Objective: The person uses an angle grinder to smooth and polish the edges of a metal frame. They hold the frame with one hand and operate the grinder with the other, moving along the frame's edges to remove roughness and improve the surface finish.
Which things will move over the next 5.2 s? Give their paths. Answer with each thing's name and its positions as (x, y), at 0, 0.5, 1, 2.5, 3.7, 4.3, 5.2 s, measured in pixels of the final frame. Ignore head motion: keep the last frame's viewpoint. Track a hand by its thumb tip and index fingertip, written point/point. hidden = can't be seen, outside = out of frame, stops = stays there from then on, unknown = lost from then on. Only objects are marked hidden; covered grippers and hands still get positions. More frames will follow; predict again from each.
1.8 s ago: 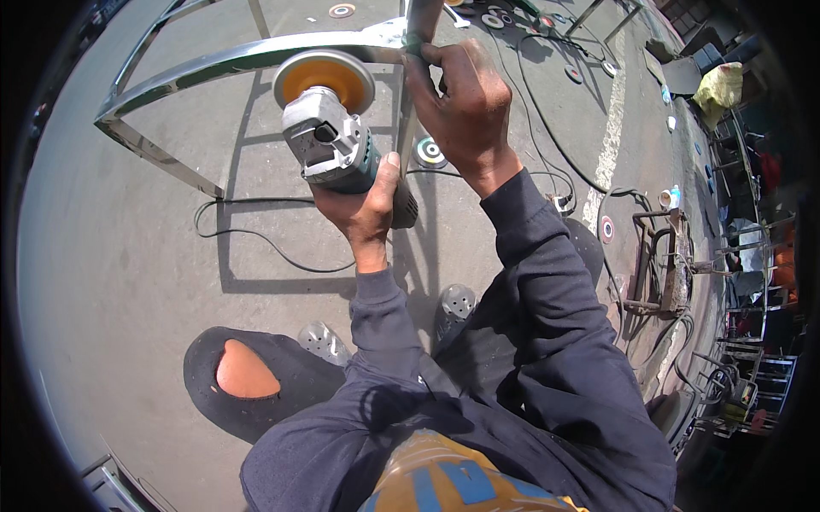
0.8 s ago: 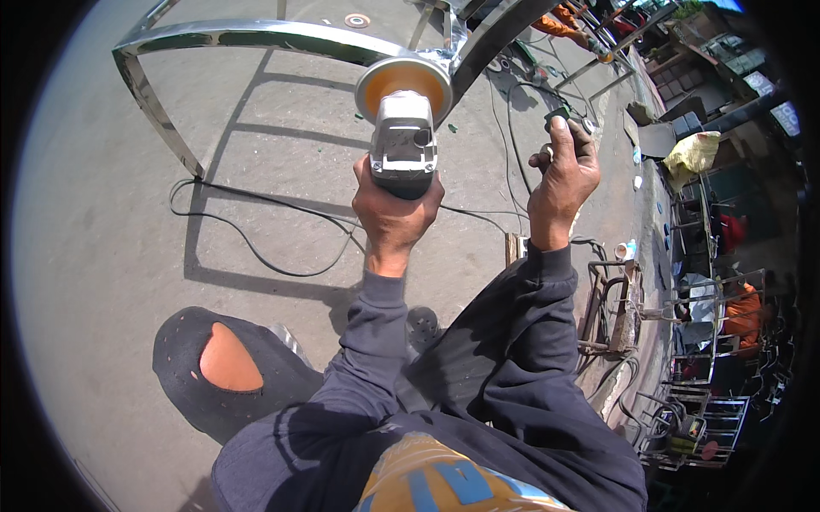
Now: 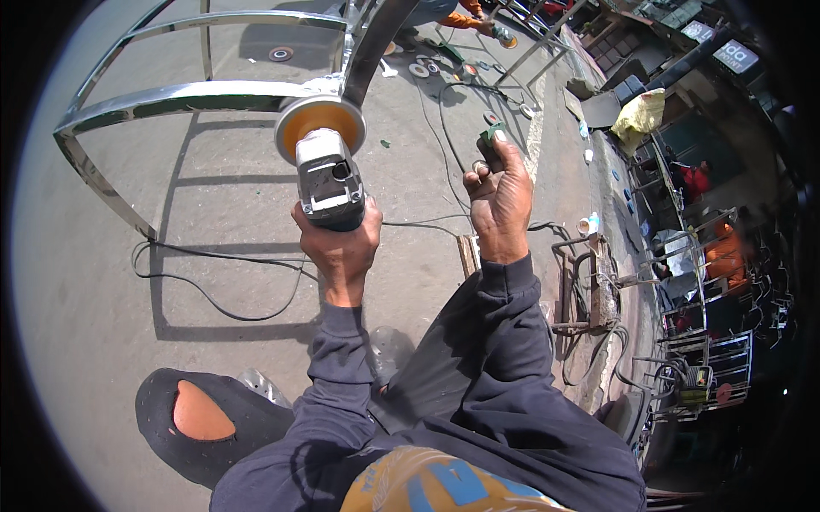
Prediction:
angle grinder with orange disc: (328, 177) (328, 170) (364, 176) (347, 156) (325, 138) (335, 143) (348, 112)
green polishing compound bar: (491, 146) (495, 140) (499, 141) (488, 130) (495, 128) (486, 123) (500, 127)
left hand: (369, 202)/(318, 190) (369, 201)/(326, 182) (393, 210)/(347, 195) (368, 201)/(323, 177) (369, 190)/(319, 163) (370, 184)/(317, 151) (382, 164)/(331, 132)
right hand: (502, 134)/(492, 138) (507, 137)/(494, 141) (511, 132)/(501, 132) (502, 119)/(485, 122) (508, 121)/(493, 120) (500, 119)/(485, 122) (510, 123)/(497, 125)

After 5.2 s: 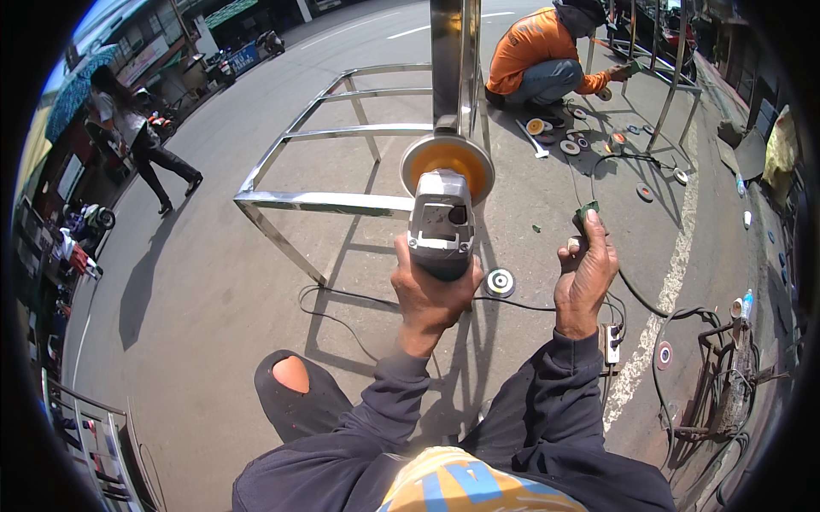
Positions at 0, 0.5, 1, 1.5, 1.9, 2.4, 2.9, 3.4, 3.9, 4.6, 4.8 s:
angle grinder with orange disc: (443, 220) (455, 267) (446, 238) (457, 276) (433, 279) (401, 287) (350, 289) (346, 292) (342, 290) (336, 295) (335, 292)
green polishing compound bar: (586, 218) (592, 220) (598, 219) (595, 218) (580, 209) (458, 204) (472, 216) (488, 194) (496, 158) (488, 226) (483, 209)
left hand: (473, 260)/(430, 236) (478, 294)/(441, 275) (475, 275)/(437, 251) (479, 305)/(445, 287) (459, 300)/(429, 289) (424, 291)/(405, 281) (365, 285)/(349, 274) (354, 285)/(342, 274) (353, 285)/(343, 274) (348, 291)/(337, 280) (347, 290)/(337, 280)
right hand: (593, 212)/(585, 215) (601, 210)/(591, 214) (606, 211)/(598, 210) (603, 209)/(597, 210) (580, 204)/(580, 206) (458, 212)/(464, 204) (471, 217)/(477, 216) (484, 198)/(493, 202) (489, 166)/(496, 175) (487, 224)/(492, 228) (481, 216)/(485, 218)

